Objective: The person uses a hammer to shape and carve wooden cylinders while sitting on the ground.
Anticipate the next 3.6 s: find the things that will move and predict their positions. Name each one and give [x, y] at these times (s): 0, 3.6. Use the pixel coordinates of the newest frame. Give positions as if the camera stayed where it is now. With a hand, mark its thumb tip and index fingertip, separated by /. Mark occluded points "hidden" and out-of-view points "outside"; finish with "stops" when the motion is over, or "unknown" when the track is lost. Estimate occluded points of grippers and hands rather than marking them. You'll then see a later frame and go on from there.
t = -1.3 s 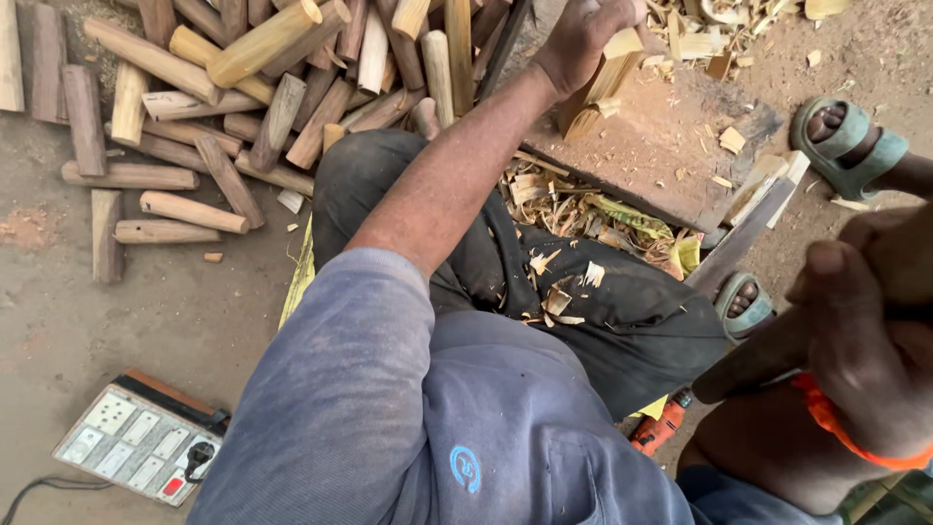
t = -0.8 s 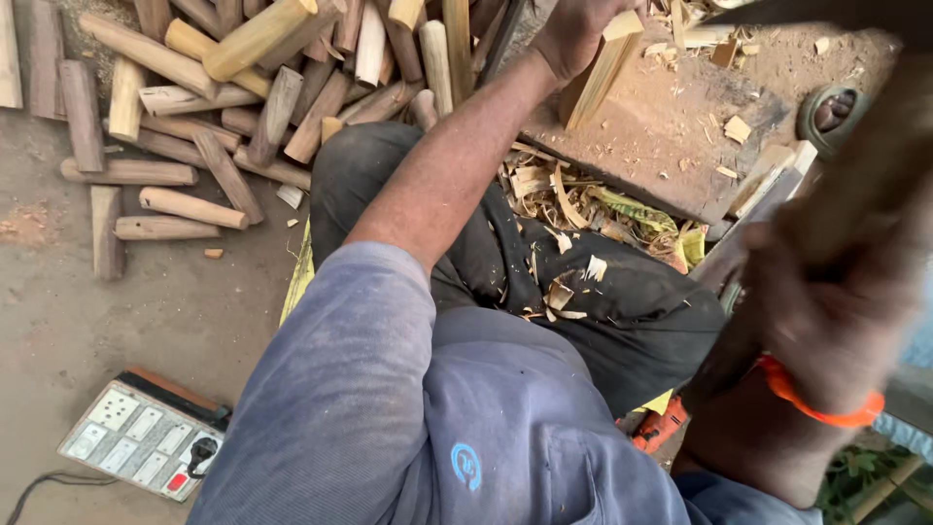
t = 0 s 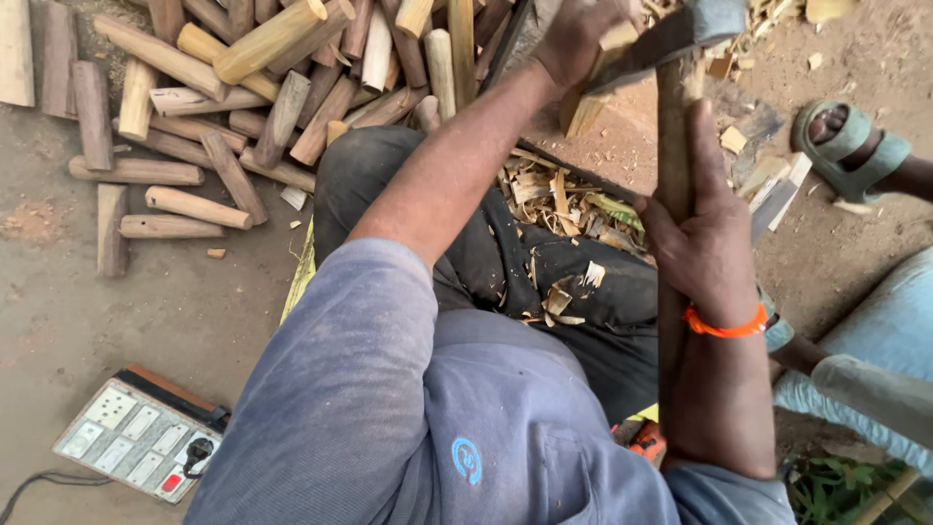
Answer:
adze-style hammer with wooden handle: [676, 168] [690, 187]
right hand: [678, 201]/[741, 109] [663, 214]/[734, 134]

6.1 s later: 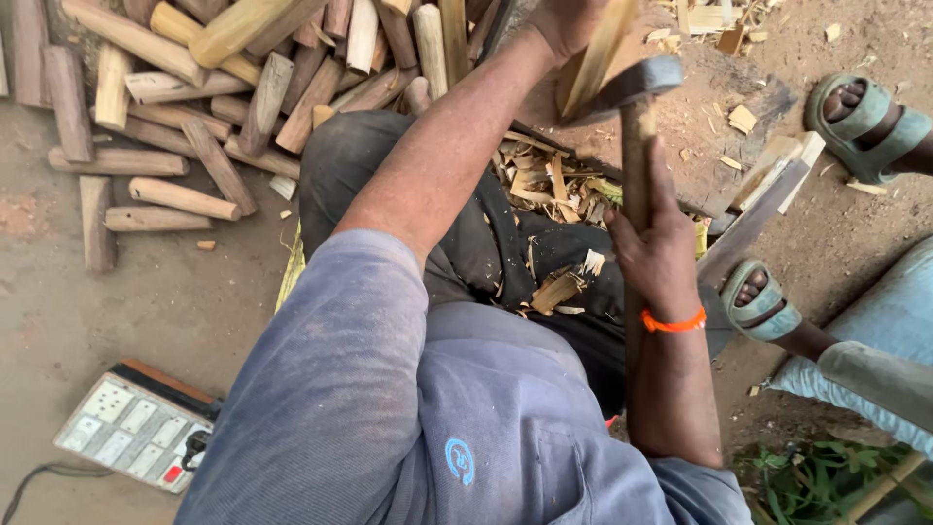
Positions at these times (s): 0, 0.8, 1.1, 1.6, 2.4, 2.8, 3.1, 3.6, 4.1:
adze-style hammer with wooden handle: [637, 182] [668, 215] [676, 211] [681, 213] [675, 213] [675, 210] [672, 209] [667, 204] [756, 210]
pale rough-cut wooden block: [598, 55] [636, 3] outside [634, 4] [605, 23] [615, 34] [607, 36] [615, 44] [599, 55]
left hand: [635, 6]/outside outside outside outside outside outside [664, 6]/outside [664, 3]/outside outside
right hand: [612, 216]/[663, 141] [637, 237]/[705, 175] [640, 239]/[711, 175] [643, 239]/[714, 175] [639, 236]/[712, 171] [636, 238]/[709, 173] [635, 238]/[706, 172] [630, 237]/[701, 167] [686, 242]/[793, 174]

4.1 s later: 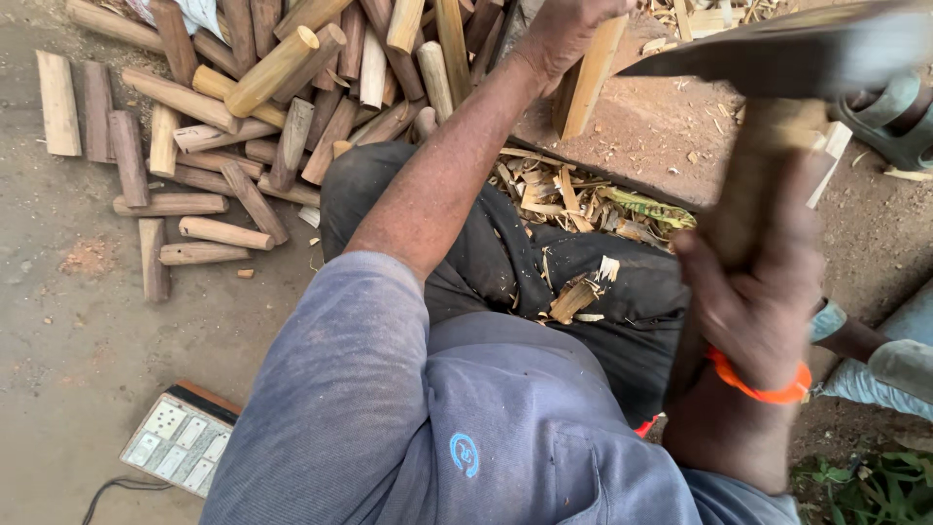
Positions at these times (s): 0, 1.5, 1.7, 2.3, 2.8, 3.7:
adze-style hammer with wooden handle: [746, 197] [716, 182] [872, 229] [869, 265] [853, 294] [638, 176]
pale rough-cut wooden block: [590, 73] [589, 102] [592, 100] [588, 101] [592, 102] [580, 83]
left hand: [623, 14]/[623, 15] [617, 27]/[619, 47] [617, 29]/[624, 46] [612, 35]/[620, 53] [610, 34]/[620, 53] [592, 24]/[597, 41]
right hand: [684, 237]/[775, 157] [674, 213]/[771, 126] [755, 234]/[887, 170] [684, 236]/[773, 148] [662, 239]/[738, 156] [613, 210]/[668, 119]

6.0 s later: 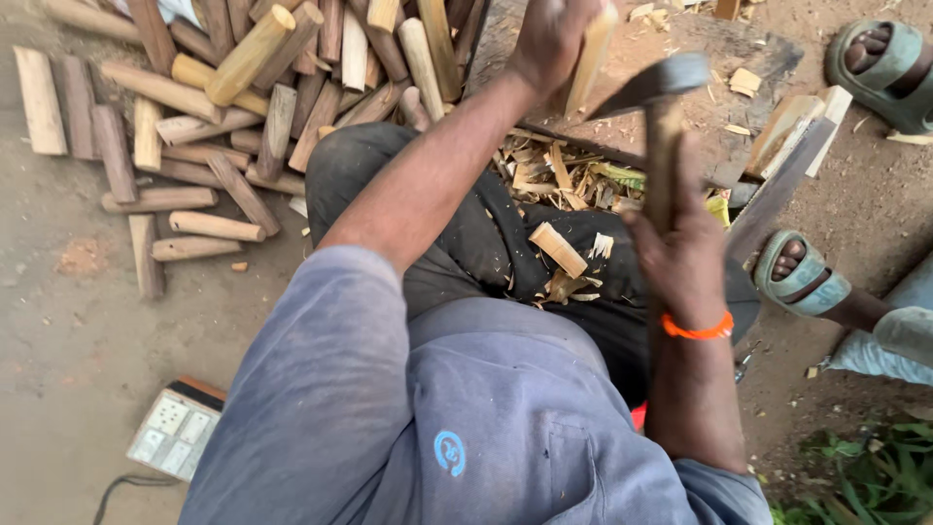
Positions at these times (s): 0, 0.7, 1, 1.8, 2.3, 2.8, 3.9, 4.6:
adze-style hammer with wooden handle: [662, 182] [702, 219] [702, 221] [705, 223] [708, 224] [700, 223] [711, 217] [732, 214]
pale rough-cut wooden block: [589, 61] [605, 163] [620, 109] [609, 155] [615, 151] [601, 108] [551, 52] [603, 70]
left hand: [604, 20]/[604, 24] [608, 161]/[603, 144] [627, 96]/[624, 78] [623, 205]/[603, 157] [629, 195]/[610, 140] [629, 131]/[594, 84] outside [611, 4]/[632, 16]
right hand: [630, 220]/[691, 137] [667, 231]/[755, 167] [667, 235]/[752, 170] [671, 235]/[753, 168] [671, 237]/[756, 172] [665, 235]/[748, 170] [675, 238]/[757, 166] [683, 244]/[775, 163]

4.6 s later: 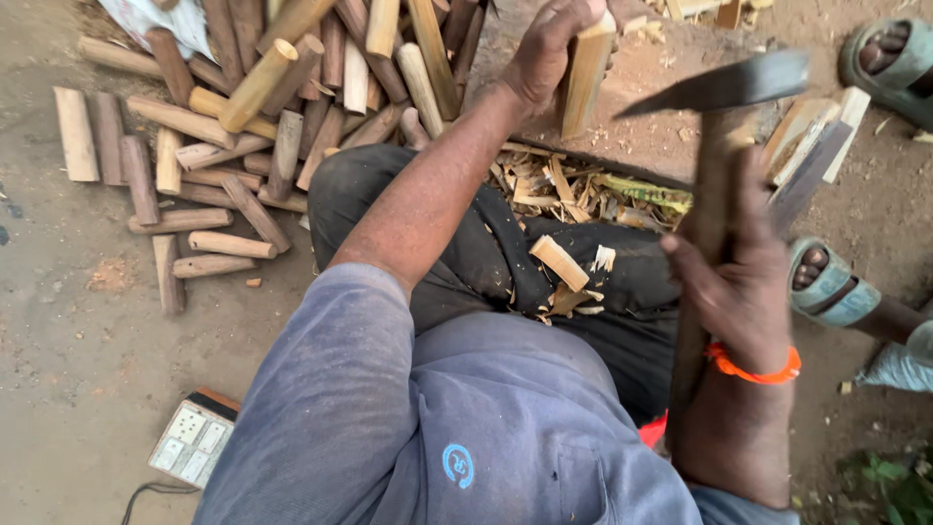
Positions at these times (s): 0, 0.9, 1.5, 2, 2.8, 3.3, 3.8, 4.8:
adze-style hammer with wooden handle: [714, 211] [683, 170] [672, 176] [651, 175] [769, 198] [702, 201] [634, 191] [669, 198]
pale rough-cut wooden block: [586, 76] [590, 90] [596, 89] [605, 86] [601, 83] hidden hidden [598, 85]
left hand: [588, 12]/[611, 23] [599, 35]/[619, 44] [596, 32]/[616, 43] [604, 34]/[610, 48] [608, 36]/[614, 44] unknown
right hand: [670, 244]/[752, 159] [663, 200]/[728, 102] [647, 201]/[699, 101] [634, 201]/[673, 112] [692, 234]/[764, 153] [651, 223]/[706, 142] [617, 216]/[650, 126] [639, 227]/[697, 145]

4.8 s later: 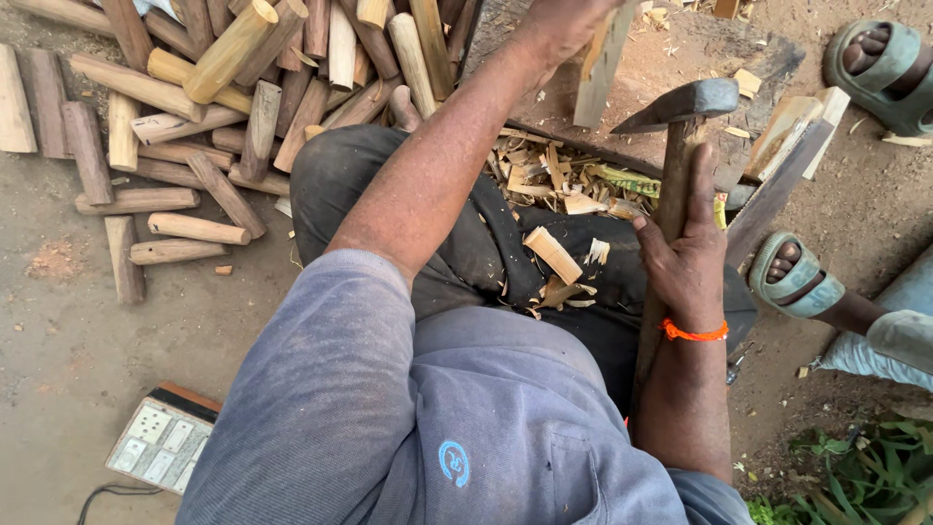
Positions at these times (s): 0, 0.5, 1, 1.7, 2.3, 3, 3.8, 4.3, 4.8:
adze-style hammer with wooden handle: [674, 197] [672, 202] [672, 205] [720, 210] [633, 178] [666, 179] [664, 198] [724, 199] [707, 184]
pale rough-cut wooden block: [602, 64] [607, 66] [594, 60] [585, 83] [590, 68] [581, 41] [600, 46] [604, 63] [612, 55]
left hand: [629, 3]/outside [638, 12]/outside [638, 25]/outside [625, 30]/[624, 33] [626, 17]/[633, 12] outside outside [649, 17]/[646, 14] [639, 9]/outside
right hand: [639, 223]/[710, 146] [637, 222]/[707, 146] [639, 223]/[709, 148] [661, 225]/[756, 140] [620, 202]/[674, 111] [641, 208]/[695, 123] [633, 223]/[693, 147] [674, 221]/[768, 134] [659, 213]/[731, 131]

